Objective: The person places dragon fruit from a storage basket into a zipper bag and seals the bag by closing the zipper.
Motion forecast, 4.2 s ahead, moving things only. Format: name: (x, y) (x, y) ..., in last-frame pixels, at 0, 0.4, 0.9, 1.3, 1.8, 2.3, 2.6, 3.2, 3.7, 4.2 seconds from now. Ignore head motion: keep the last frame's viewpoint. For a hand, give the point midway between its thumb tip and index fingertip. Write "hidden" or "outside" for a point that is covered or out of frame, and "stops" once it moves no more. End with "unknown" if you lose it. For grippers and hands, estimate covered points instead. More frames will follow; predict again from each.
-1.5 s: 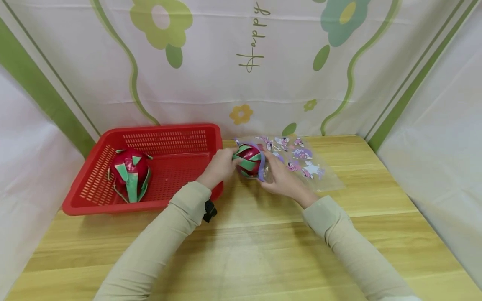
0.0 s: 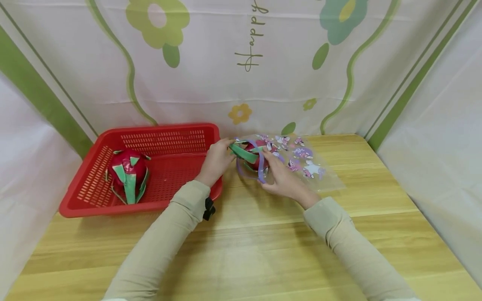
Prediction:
red dragon fruit with green leaves: (252, 156) (254, 155) (256, 155) (260, 154) (263, 153) stops

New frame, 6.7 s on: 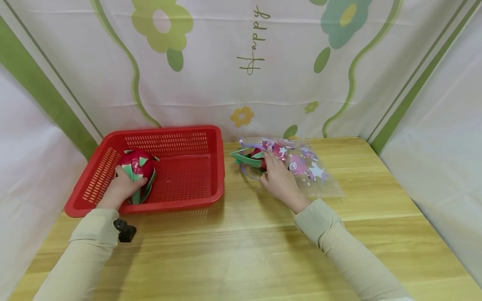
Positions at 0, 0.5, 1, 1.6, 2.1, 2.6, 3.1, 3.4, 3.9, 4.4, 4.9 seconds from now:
red dragon fruit with green leaves: (136, 169) (140, 169) (147, 167) (161, 149) (187, 142) (222, 147) (241, 156) (247, 157) (254, 159) (256, 161) (258, 160)
left hand: (126, 173) (128, 170) (134, 165) (148, 150) (174, 144) (211, 152) (232, 163) (239, 163) (243, 165) (244, 169) (248, 164)
right hand: (264, 163) (265, 163) (266, 164) (267, 165) (268, 165) (269, 165) (271, 165) (272, 165) (277, 163) stops

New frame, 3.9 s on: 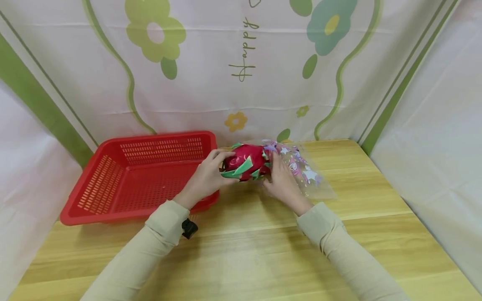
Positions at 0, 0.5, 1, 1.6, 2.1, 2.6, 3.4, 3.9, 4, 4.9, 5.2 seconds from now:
red dragon fruit with green leaves: (246, 161) (248, 164) (251, 163) (252, 163) (253, 165) (254, 166) (254, 169) (255, 171) (255, 172) (255, 169) (256, 167)
left hand: (237, 167) (237, 172) (242, 166) (244, 167) (245, 168) (248, 170) (247, 165) (248, 165) (247, 164) (241, 160) (240, 158)
right hand: (269, 165) (266, 164) (268, 165) (268, 167) (270, 174) (266, 170) (261, 172) (260, 172) (260, 172) (260, 170) (263, 167)

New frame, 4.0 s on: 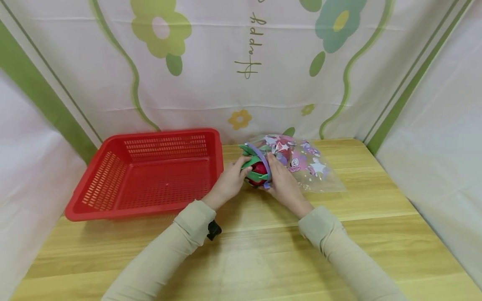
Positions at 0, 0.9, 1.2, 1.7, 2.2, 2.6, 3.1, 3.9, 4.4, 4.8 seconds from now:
red dragon fruit with green leaves: (260, 171) (260, 168) (261, 166) (266, 165) (270, 165) (273, 165) (275, 165) (281, 164) (284, 164) (285, 163)
clear printed zipper bag: (295, 163) (296, 162) (297, 162) (299, 160) (300, 158) stops
left hand: (252, 163) (246, 158) (245, 156) (250, 158) (255, 162) (256, 163) (253, 165) (259, 163) (255, 161) (254, 162)

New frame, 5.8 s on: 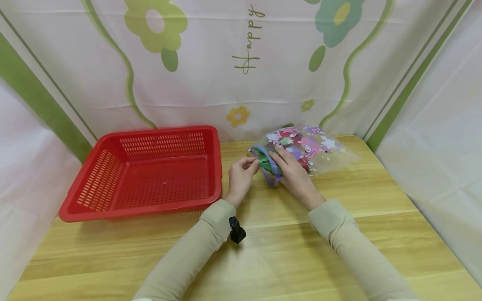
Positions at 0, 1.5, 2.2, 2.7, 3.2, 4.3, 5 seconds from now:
red dragon fruit with green leaves: (285, 139) (286, 145) (274, 156) (271, 162) (273, 162) (267, 166) (262, 166)
red dragon fruit with green leaves: (288, 161) (298, 169) (299, 172) (298, 173) (299, 171) (300, 165) (298, 164)
clear printed zipper bag: (303, 152) (299, 160) (287, 163) (284, 164) (285, 161) (283, 156) (282, 154)
left hand: (259, 159) (249, 161) (252, 156) (257, 155) (261, 156) (251, 148) (248, 139)
right hand: (274, 164) (293, 156) (302, 144) (305, 141) (315, 136) (323, 132) (323, 124)

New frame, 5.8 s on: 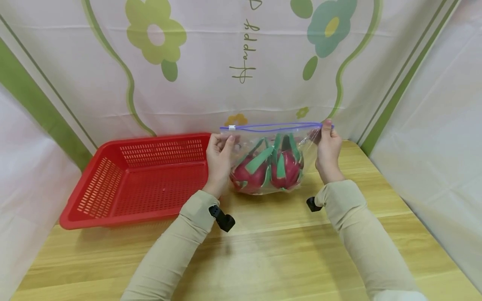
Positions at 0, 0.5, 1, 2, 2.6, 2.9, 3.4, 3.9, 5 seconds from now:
left hand: (231, 136) (236, 135) (236, 134) (236, 131) (236, 131) (236, 133) (237, 133) (241, 132) (248, 131)
right hand: (326, 125) (326, 125) (323, 120) (267, 115) (252, 121) (248, 125) (241, 130) (247, 134) (255, 133)

